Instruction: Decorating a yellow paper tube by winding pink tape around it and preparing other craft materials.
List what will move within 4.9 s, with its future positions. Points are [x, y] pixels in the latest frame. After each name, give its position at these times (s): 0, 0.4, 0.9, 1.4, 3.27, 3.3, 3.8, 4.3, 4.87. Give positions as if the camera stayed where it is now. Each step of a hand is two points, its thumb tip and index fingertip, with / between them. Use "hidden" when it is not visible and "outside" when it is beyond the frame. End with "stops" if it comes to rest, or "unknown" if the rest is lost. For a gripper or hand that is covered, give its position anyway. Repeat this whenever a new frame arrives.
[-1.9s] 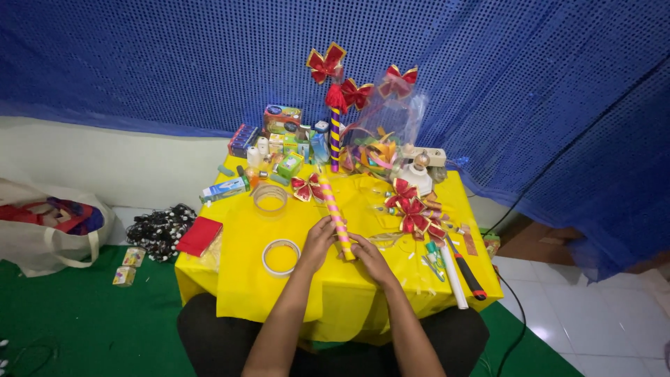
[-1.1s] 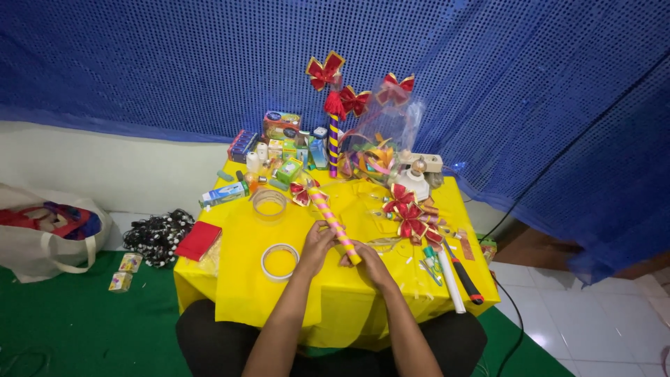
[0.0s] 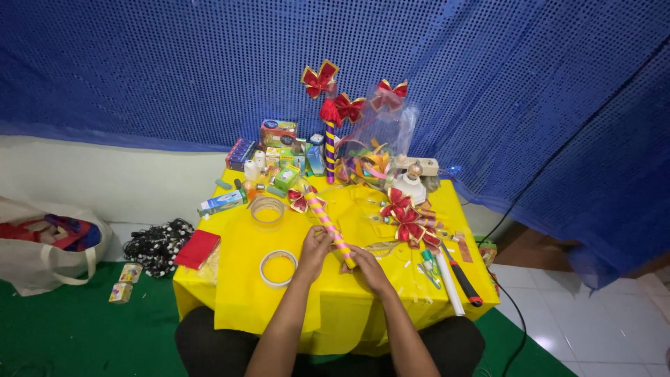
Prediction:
yellow paper tube with pink spiral stripes: [331, 229] [332, 230] [331, 230] [328, 227] [325, 221] [324, 222] [319, 222] [319, 221] [326, 226]
left hand: [332, 232]/[327, 228] [332, 233]/[327, 228] [333, 232]/[330, 223] [335, 234]/[326, 221] [333, 231]/[326, 220] [332, 232]/[326, 220] [324, 224]/[318, 217] [328, 228]/[320, 219] [334, 233]/[326, 221]
right hand: [351, 253]/[340, 245] [354, 249]/[343, 241] [350, 252]/[340, 245] [346, 252]/[338, 248] [398, 375]/outside [398, 375]/outside [324, 282]/[326, 269] [333, 274]/[329, 269] [352, 253]/[362, 253]

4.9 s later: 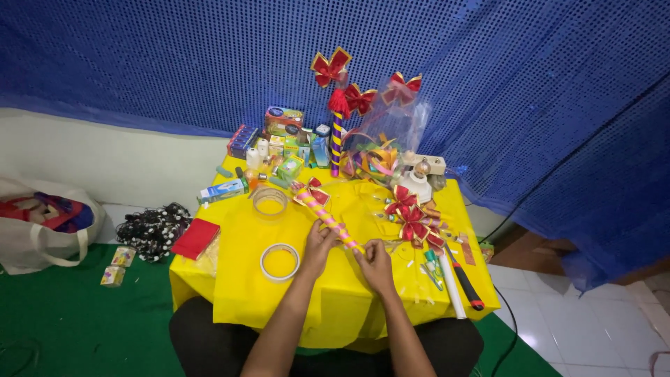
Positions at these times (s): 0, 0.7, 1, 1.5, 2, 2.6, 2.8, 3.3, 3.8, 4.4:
yellow paper tube with pink spiral stripes: [330, 222] [328, 219] [329, 218] [328, 218] [329, 218] [329, 218] [332, 221] [337, 223] [351, 221] [352, 223]
left hand: [338, 230]/[329, 216] [336, 228]/[328, 216] [338, 228]/[331, 216] [337, 228]/[331, 216] [338, 228]/[331, 217] [337, 228]/[330, 216] [340, 230]/[332, 217] [346, 234]/[339, 217] [319, 212]/[313, 204] [288, 278]/[288, 244]
right hand: [355, 250]/[366, 251] [388, 238]/[390, 235] [428, 239]/[430, 240] [428, 242]/[434, 236] [407, 234]/[418, 220] [397, 230]/[395, 219] [353, 251]/[354, 237] [349, 254]/[347, 244] [358, 251]/[356, 245] [360, 250]/[358, 244]

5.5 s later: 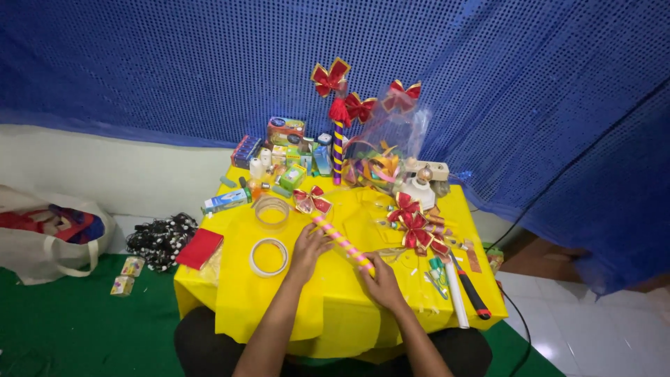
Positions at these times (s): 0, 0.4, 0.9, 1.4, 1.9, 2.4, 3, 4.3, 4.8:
short reddish-brown ribbon strip: [473, 260] [473, 260] [473, 260] [473, 260] [473, 260] [468, 249] hidden [365, 266] [382, 265]
right hand: [360, 269]/[360, 257] [359, 273]/[360, 259] [363, 270]/[362, 257] [365, 268]/[361, 259] [400, 245]/[399, 237] [465, 253]/[473, 258] [475, 256]/[477, 256] [365, 273]/[360, 268] [382, 260]/[380, 255]

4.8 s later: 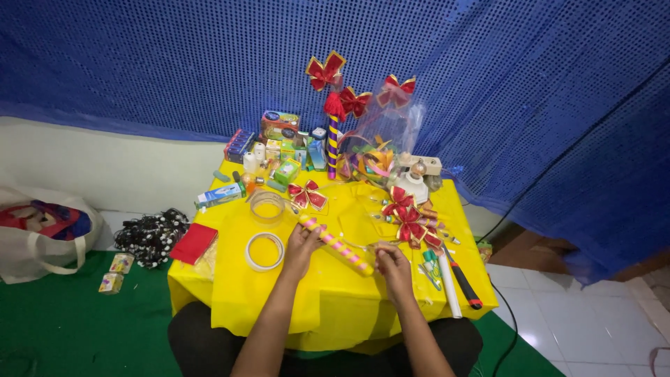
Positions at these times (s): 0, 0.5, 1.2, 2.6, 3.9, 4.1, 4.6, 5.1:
yellow paper tube with pink spiral stripes: [336, 245] [330, 239] [318, 223] [317, 221] [319, 223] [319, 224] [325, 227] [325, 230]
short reddish-brown ribbon strip: [380, 257] [362, 260] [344, 246] [334, 256] [337, 253] [340, 245] [346, 255] [349, 263]
left hand: [319, 229]/[314, 219] [316, 227]/[312, 218] [324, 232]/[324, 220] [322, 232]/[324, 220] [323, 233]/[327, 221] [322, 233]/[326, 220] [332, 235]/[336, 227] [333, 244]/[338, 230]
right hand: [380, 252]/[377, 247] [359, 250]/[360, 251] [350, 240]/[350, 241] [341, 257]/[338, 258] [338, 254]/[338, 250] [345, 247]/[345, 242] [356, 256]/[354, 254] [355, 268]/[356, 266]

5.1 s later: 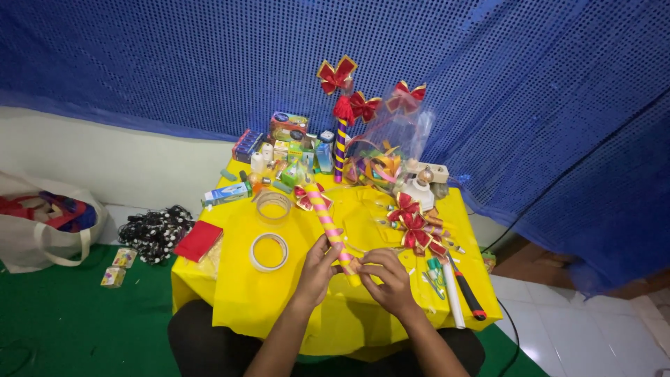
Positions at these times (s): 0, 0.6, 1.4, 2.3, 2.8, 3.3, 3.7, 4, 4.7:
yellow paper tube with pink spiral stripes: [332, 232] [336, 246] [335, 227] [342, 237] stops
short reddish-brown ribbon strip: [355, 266] [365, 260] [375, 259] [360, 257] [367, 256] [361, 259] [360, 268] stops
left hand: [338, 247]/[343, 233] [341, 262]/[345, 243] [331, 249]/[326, 240] [351, 254]/[350, 241] [359, 262]/[353, 245] [363, 260]/[360, 254] stops
right hand: [359, 272]/[361, 270] [368, 266]/[371, 265] [376, 247]/[382, 243] [362, 250]/[367, 248] [369, 250]/[374, 247] [364, 253]/[369, 249] [361, 258]/[365, 254] [362, 258]/[365, 253] [361, 259]/[360, 255]

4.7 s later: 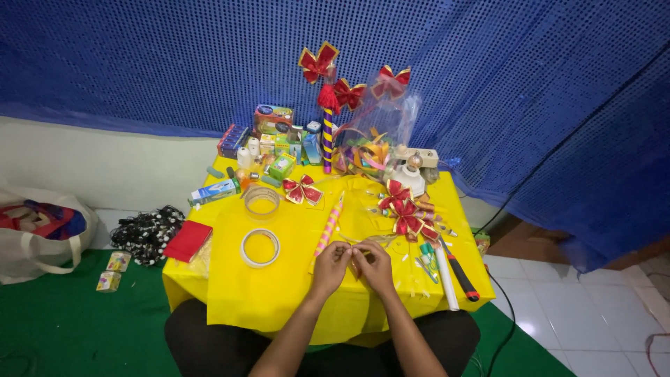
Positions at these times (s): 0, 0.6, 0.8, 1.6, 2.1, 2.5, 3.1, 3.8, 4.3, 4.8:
short reddish-brown ribbon strip: [354, 263] [349, 269] [350, 267] [369, 261] [371, 262] [373, 264] [377, 275] [368, 279] [360, 289] [363, 285]
left hand: [350, 252]/[351, 250] [351, 254]/[350, 250] [350, 253]/[353, 251] [366, 266]/[367, 260] [368, 271]/[369, 265] [369, 273]/[371, 265] [371, 282]/[374, 274] [365, 278]/[368, 267] [359, 278]/[359, 264] [361, 277]/[359, 263]
right hand: [353, 251]/[352, 247] [355, 253]/[352, 249] [356, 250]/[353, 248] [374, 279]/[376, 268] [379, 275]/[378, 269] [377, 274]/[376, 268] [383, 272]/[379, 270] [373, 277]/[374, 268] [385, 275]/[381, 261] [380, 279]/[387, 268]

